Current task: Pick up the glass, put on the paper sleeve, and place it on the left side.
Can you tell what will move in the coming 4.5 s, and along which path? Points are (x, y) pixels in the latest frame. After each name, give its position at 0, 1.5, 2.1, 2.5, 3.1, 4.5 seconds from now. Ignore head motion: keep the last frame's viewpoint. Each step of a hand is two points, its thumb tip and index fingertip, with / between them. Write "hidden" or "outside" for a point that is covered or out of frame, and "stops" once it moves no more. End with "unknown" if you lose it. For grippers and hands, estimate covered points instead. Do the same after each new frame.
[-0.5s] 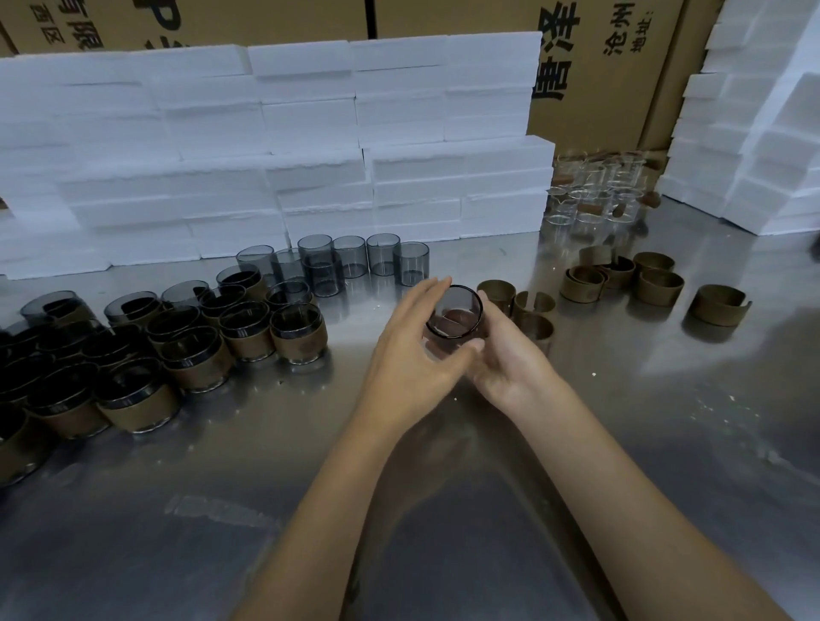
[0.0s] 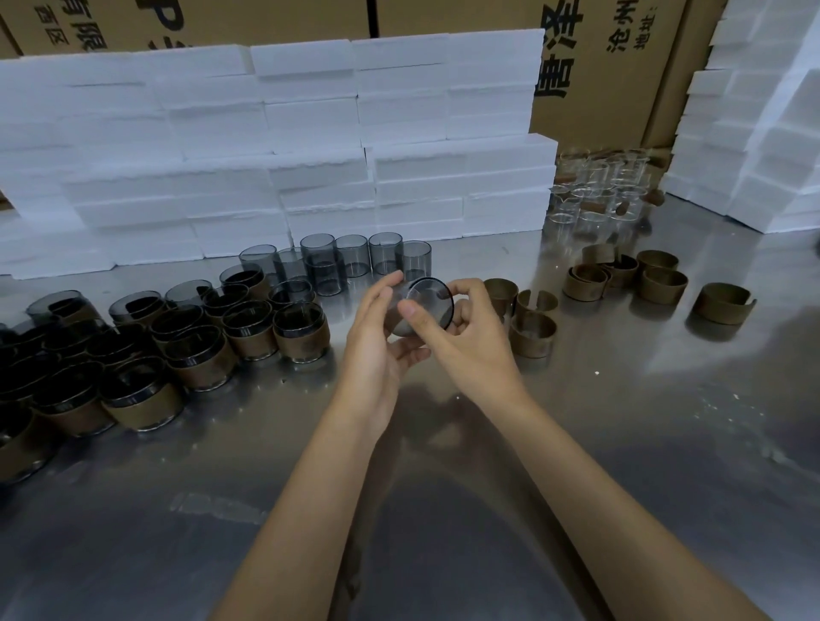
smoky gray glass cup: (420, 307) (411, 321) (435, 322) (441, 317) (435, 349) (453, 364)
brown paper sleeve: (533, 334) (426, 309) (437, 326) (441, 328) (435, 352) (453, 359)
left hand: (392, 287)/(410, 274) (417, 292)/(416, 295) (443, 311)/(434, 305) (446, 311)/(435, 304) (411, 315)/(420, 334) (431, 291)/(427, 339)
right hand: (405, 300)/(436, 293) (399, 329)/(416, 293) (451, 273)/(420, 305) (465, 274)/(444, 311) (457, 295)/(431, 328) (436, 308)/(455, 327)

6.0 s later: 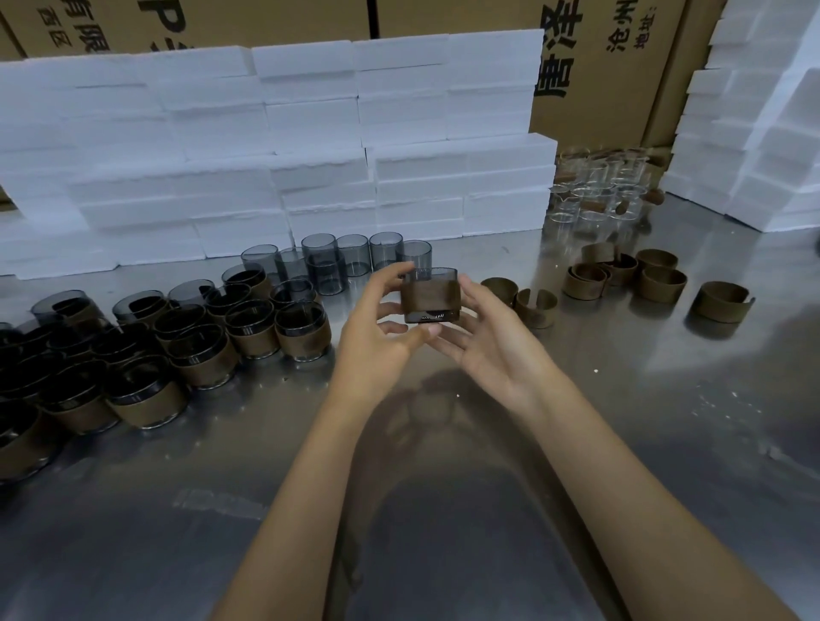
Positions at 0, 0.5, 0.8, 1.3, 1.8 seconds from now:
smoky gray glass cup: (430, 296) (427, 298) (407, 319) (394, 329) hidden
brown paper sleeve: (430, 297) (427, 301) (406, 330) hidden hidden
left hand: (434, 328)/(413, 265) (437, 328)/(407, 272) (431, 333)/(394, 299) (410, 330)/(417, 306) (346, 325)/(348, 302)
right hand: (454, 282)/(431, 292) (453, 299)/(430, 296) (439, 319)/(432, 315) (447, 323)/(439, 326) (451, 326)/(442, 332)

